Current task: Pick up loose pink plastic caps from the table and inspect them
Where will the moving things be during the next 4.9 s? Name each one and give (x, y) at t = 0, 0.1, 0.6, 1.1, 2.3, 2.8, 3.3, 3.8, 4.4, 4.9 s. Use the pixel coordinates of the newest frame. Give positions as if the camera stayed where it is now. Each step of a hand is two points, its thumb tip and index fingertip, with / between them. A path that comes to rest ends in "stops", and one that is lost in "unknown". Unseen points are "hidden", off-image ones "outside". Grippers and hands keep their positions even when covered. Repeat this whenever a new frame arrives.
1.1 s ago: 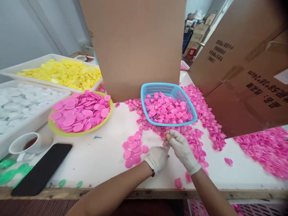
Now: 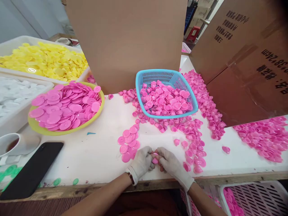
small pink plastic cap: hidden hidden hidden hidden hidden hidden hidden hidden (171, 146) (169, 154)
left hand: (155, 154)/(153, 156) (153, 155)/(153, 156) (156, 158)/(154, 156) (159, 143)/(161, 136) (153, 139)/(156, 141) (154, 134)/(154, 134) (154, 131)/(153, 128) (153, 129)/(151, 128) (155, 129)/(156, 124) (150, 135)/(152, 132)
right hand: (156, 156)/(157, 159) (157, 156)/(158, 159) (155, 156)/(155, 155) (180, 129)/(179, 120) (161, 132)/(156, 131) (171, 148)/(168, 150) (173, 138)/(166, 133) (181, 147)/(175, 144) (182, 154)/(178, 147) (172, 152)/(171, 157)

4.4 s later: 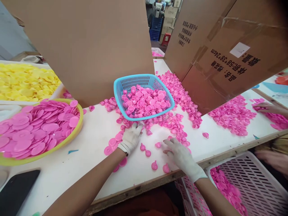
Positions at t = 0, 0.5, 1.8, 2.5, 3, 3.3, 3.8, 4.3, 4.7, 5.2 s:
pink plastic disc: hidden hidden hidden hidden hidden hidden hidden (123, 162) (123, 163) (120, 157)
small pink plastic cap: (154, 166) (154, 166) (154, 166) (154, 166) (154, 166) (154, 166) (154, 166) (154, 166) (154, 166) (135, 164)
small pink plastic cap: (158, 145) (157, 153) (154, 158) (154, 158) (154, 158) (154, 158) (154, 158) (154, 158) (154, 158) hidden
small pink plastic cap: hidden hidden hidden (136, 140) (148, 147) (154, 145) hidden hidden hidden hidden
left hand: (140, 132)/(142, 127) (135, 139)/(138, 136) (136, 129)/(138, 127) (134, 137)/(135, 136) (146, 144)/(145, 142) (128, 132)/(129, 125) (143, 154)/(145, 141) (118, 154)/(122, 145) (123, 165)/(123, 165) (117, 157)/(119, 158)
right hand: (168, 150)/(164, 144) (159, 151)/(159, 156) (148, 132)/(145, 126) (160, 143)/(154, 140) (151, 149)/(146, 148) (162, 137)/(158, 135) (156, 138)/(150, 134) (144, 132)/(143, 137) (147, 140)/(145, 143) (149, 164)/(144, 165)

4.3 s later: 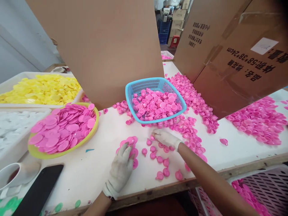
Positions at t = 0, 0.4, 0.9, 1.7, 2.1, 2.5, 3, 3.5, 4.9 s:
pink plastic disc: (135, 163) (135, 164) (132, 157) (151, 167) (152, 167) (153, 167) (150, 169) (148, 170) hidden
pink plastic disc: hidden hidden hidden (126, 166) (126, 166) (126, 166) (126, 166) (126, 166) (131, 170)
small pink plastic cap: (160, 176) (160, 176) (154, 167) (154, 172) (154, 173) hidden hidden hidden hidden
left hand: (130, 155)/(133, 146) (134, 166)/(135, 166) (129, 157)/(131, 159) (152, 168)/(150, 171) (154, 166)/(149, 168) (151, 168)/(150, 169) (148, 175)/(146, 171) (145, 175)/(146, 168) (128, 172)/(129, 167)
right hand: (155, 135)/(154, 139) (159, 143)/(156, 146) (160, 168)/(155, 168) (158, 165)/(160, 172) (158, 165)/(158, 170) (160, 167)/(160, 169) (158, 169)/(156, 171) (152, 172)/(154, 179) (141, 168)/(138, 168)

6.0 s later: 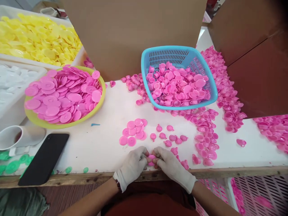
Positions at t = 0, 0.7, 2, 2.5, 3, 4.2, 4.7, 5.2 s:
pink plastic disc: (132, 142) (132, 142) (132, 142) (150, 151) (153, 152) (154, 153) hidden hidden
pink plastic disc: (123, 140) (123, 140) (123, 140) (123, 140) (123, 140) (123, 140) (120, 141) (142, 153)
small pink plastic cap: (153, 137) (153, 137) (153, 137) (154, 155) (154, 157) hidden hidden hidden
small pink plastic cap: (159, 128) (159, 128) (159, 128) (159, 128) (159, 128) (159, 128) (159, 128) (160, 148)
left hand: (148, 158)/(149, 159) (146, 157)/(149, 156) (132, 145)/(132, 145) (145, 148)/(146, 154) (153, 152)/(152, 155) (153, 159)/(155, 154) (118, 141)/(116, 138) (142, 154)/(141, 150)
right hand: (156, 160)/(157, 161) (157, 159)/(154, 158) (171, 134)/(164, 124) (162, 154)/(154, 148) (156, 151)/(156, 154) (155, 152)/(154, 152) (168, 129)/(163, 124) (162, 155)/(155, 152)

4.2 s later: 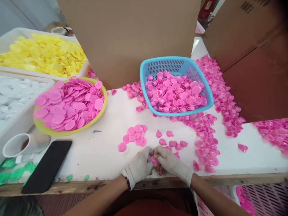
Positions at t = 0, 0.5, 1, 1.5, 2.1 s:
pink plastic disc: (122, 147) (121, 147) (142, 160) (161, 172) (161, 169)
small pink plastic cap: (159, 134) (159, 134) (160, 154) (162, 176) (160, 174)
left hand: (153, 165)/(155, 160) (118, 147)/(117, 144) (142, 160)/(140, 157) (157, 171)/(158, 173) (160, 171)/(161, 170)
right hand: (155, 158)/(154, 158) (167, 135)/(162, 130) (162, 162)/(155, 158) (166, 171)/(165, 176) (166, 170)/(163, 170)

